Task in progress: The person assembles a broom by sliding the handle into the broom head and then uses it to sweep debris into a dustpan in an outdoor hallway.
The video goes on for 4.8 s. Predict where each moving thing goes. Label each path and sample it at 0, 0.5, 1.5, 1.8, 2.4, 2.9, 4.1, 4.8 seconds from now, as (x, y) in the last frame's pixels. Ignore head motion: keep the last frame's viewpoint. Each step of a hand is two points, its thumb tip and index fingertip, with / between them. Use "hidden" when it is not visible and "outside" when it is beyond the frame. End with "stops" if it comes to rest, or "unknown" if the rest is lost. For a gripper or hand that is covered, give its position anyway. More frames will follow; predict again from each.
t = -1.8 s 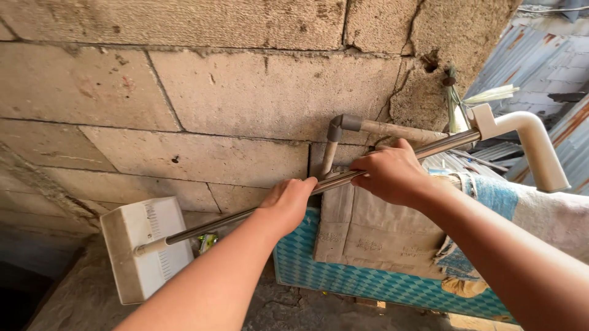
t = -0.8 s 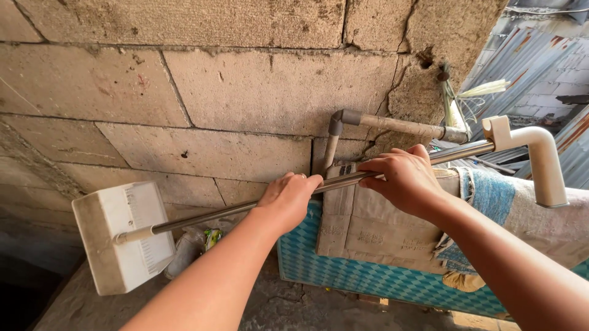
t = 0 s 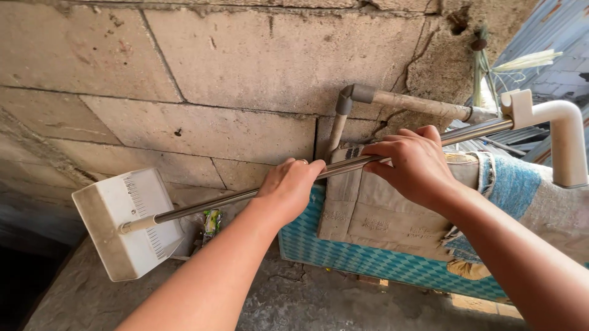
white long-handled dustpan: (250, 194) (256, 198) (246, 169) (214, 170) (253, 146) (257, 148) (103, 255) hidden
left hand: (301, 177)/(319, 163) (326, 176)/(334, 172) (227, 201)/(234, 146) (188, 225)/(190, 168) (131, 253)/(101, 182) (90, 290)/(36, 219) (116, 330)/(68, 262) unknown
right hand: (365, 166)/(365, 152) (361, 186)/(374, 175) (296, 170)/(319, 166) (284, 167)/(306, 161) (304, 154)/(334, 156) (317, 158)/(355, 167) (212, 206)/(229, 156) unknown

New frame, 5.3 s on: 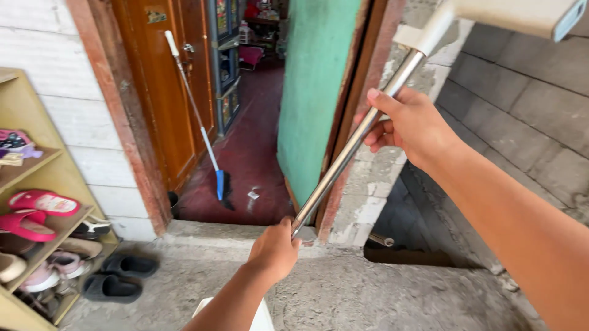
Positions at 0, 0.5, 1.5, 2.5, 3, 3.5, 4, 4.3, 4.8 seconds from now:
white long-handled dustpan: (318, 195) (258, 49) (228, 45) (248, 30) (253, 37) (254, 45) (260, 42) (259, 42) (243, 54)
broom with blue head: (198, 118) (198, 118) (198, 118) (198, 118) (191, 63) (201, 52) (227, 52) (234, 49) (243, 53)
left hand: (298, 240)/(293, 227) (259, 72)/(255, 63) (231, 58)/(224, 45) (208, 38)/(202, 26) (183, 39)/(182, 25) (207, 30)/(207, 23) (247, 30)/(245, 32) (254, 30)/(252, 32) (258, 37)/(265, 33)
right hand: (375, 92)/(372, 105) outside (242, 3)/(245, 3) (255, 2)/(258, 3) (261, 13)/(266, 18) (265, 21)/(271, 26) (267, 22)/(271, 26) (267, 23)/(270, 27) (260, 44)/(263, 47)

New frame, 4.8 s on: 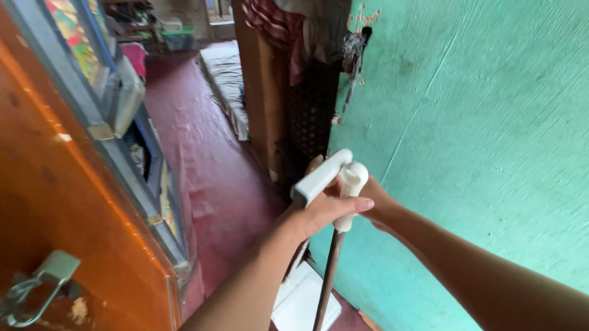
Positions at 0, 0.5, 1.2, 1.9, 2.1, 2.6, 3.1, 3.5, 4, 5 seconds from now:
white long-handled dustpan: (302, 248) (305, 202) (316, 244) (382, 229) (401, 234) (522, 270) (585, 327) (457, 267) (472, 295) (543, 318)
broom with blue head: (330, 271) (314, 278) (396, 264) (506, 302) (505, 316) outside outside outside outside outside
left hand: (369, 207)/(336, 158) (349, 197)/(348, 187) (349, 160)/(349, 169) (429, 186)/(414, 182) (455, 182)/(436, 180) (549, 243)/(555, 241) outside outside outside unknown
right hand: (331, 192)/(326, 186) (337, 216)/(326, 199) (446, 168)/(436, 183) outside outside/(585, 229) outside outside outside outside outside

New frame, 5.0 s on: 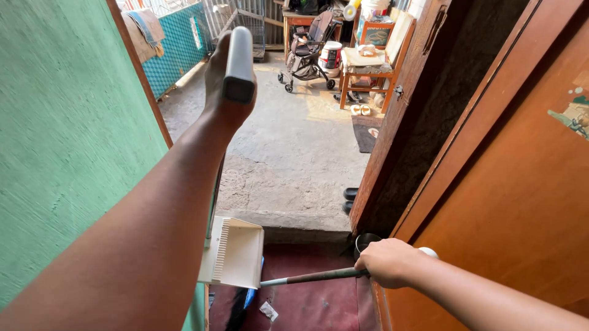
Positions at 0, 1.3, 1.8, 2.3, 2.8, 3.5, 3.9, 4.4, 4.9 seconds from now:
white long-handled dustpan: (216, 188) (226, 175) (222, 201) (225, 192) (226, 189) (234, 235) (235, 254) (235, 243) (221, 249)
broom with blue head: (324, 275) (362, 248) (365, 254) (363, 264) (360, 271) (364, 220) (364, 251) (338, 211) (337, 225)
left hand: (242, 63)/(241, 34) (256, 41)/(242, 18) (250, 37)/(239, 18) (242, 40)/(233, 30) (235, 49)/(236, 46) (257, 157)/(256, 144) (250, 205)/(259, 177) (252, 198)/(246, 189) (228, 203)/(225, 188)
right hand: (380, 269)/(363, 274) (442, 209)/(413, 214) (431, 215)/(406, 224) (419, 230)/(398, 237) (414, 246)/(393, 252) (411, 200)/(414, 205) (405, 240)/(406, 244) (379, 197)/(371, 200) (380, 193)/(369, 200)

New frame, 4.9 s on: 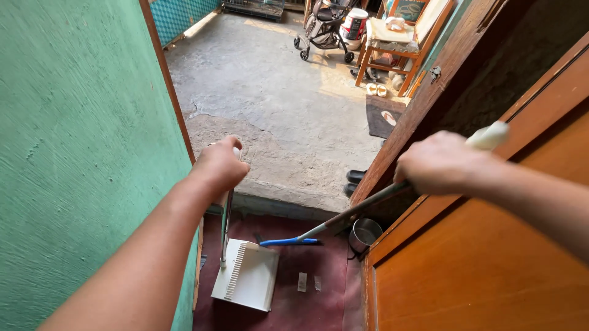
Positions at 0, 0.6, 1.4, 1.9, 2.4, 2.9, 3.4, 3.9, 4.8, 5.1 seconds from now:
white long-handled dustpan: (226, 213) (222, 209) (207, 245) (217, 241) (218, 243) (229, 199) (252, 185) (228, 179) (230, 171) (223, 176)
broom with blue head: (361, 207) (366, 218) (324, 205) (328, 183) (362, 195) (388, 231) (421, 259) (394, 222) (387, 225) (426, 252)
left hand: (239, 164)/(237, 146) (221, 151)/(226, 146) (194, 169)/(204, 156) (212, 158)/(218, 150) (218, 157)/(225, 149) (224, 106)/(227, 96) (264, 93)/(265, 84) (238, 93)/(237, 81) (227, 95)/(230, 90) (225, 96)/(227, 94)
right hand: (421, 178)/(404, 184) (412, 202)/(410, 207) (372, 175)/(362, 176) (376, 161)/(369, 161) (432, 151)/(407, 163) (452, 211)/(436, 216) (479, 271)/(477, 275) (461, 231)/(459, 235) (443, 232)/(446, 235) (515, 246)/(480, 244)

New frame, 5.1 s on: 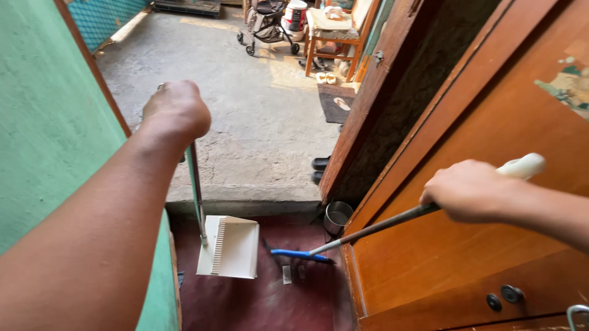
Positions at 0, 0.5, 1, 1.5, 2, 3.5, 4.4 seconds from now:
white long-handled dustpan: (196, 188) (200, 170) (197, 169) (202, 196) (202, 225) outside outside
broom with blue head: (391, 222) (403, 244) (370, 274) (391, 233) (404, 210) (388, 235) (404, 261)
left hand: (186, 110)/(187, 107) (188, 81)/(188, 77) (187, 78)/(188, 80) (195, 102)/(197, 100) (197, 133)/(194, 124) (212, 228)/(195, 214) (215, 247)/(208, 229)
right hand: (456, 200)/(431, 205) (480, 227)/(466, 230) (424, 264)/(427, 266) (447, 222)/(445, 220) (477, 184)/(467, 177) (442, 223)/(445, 229) (456, 246)/(458, 250)

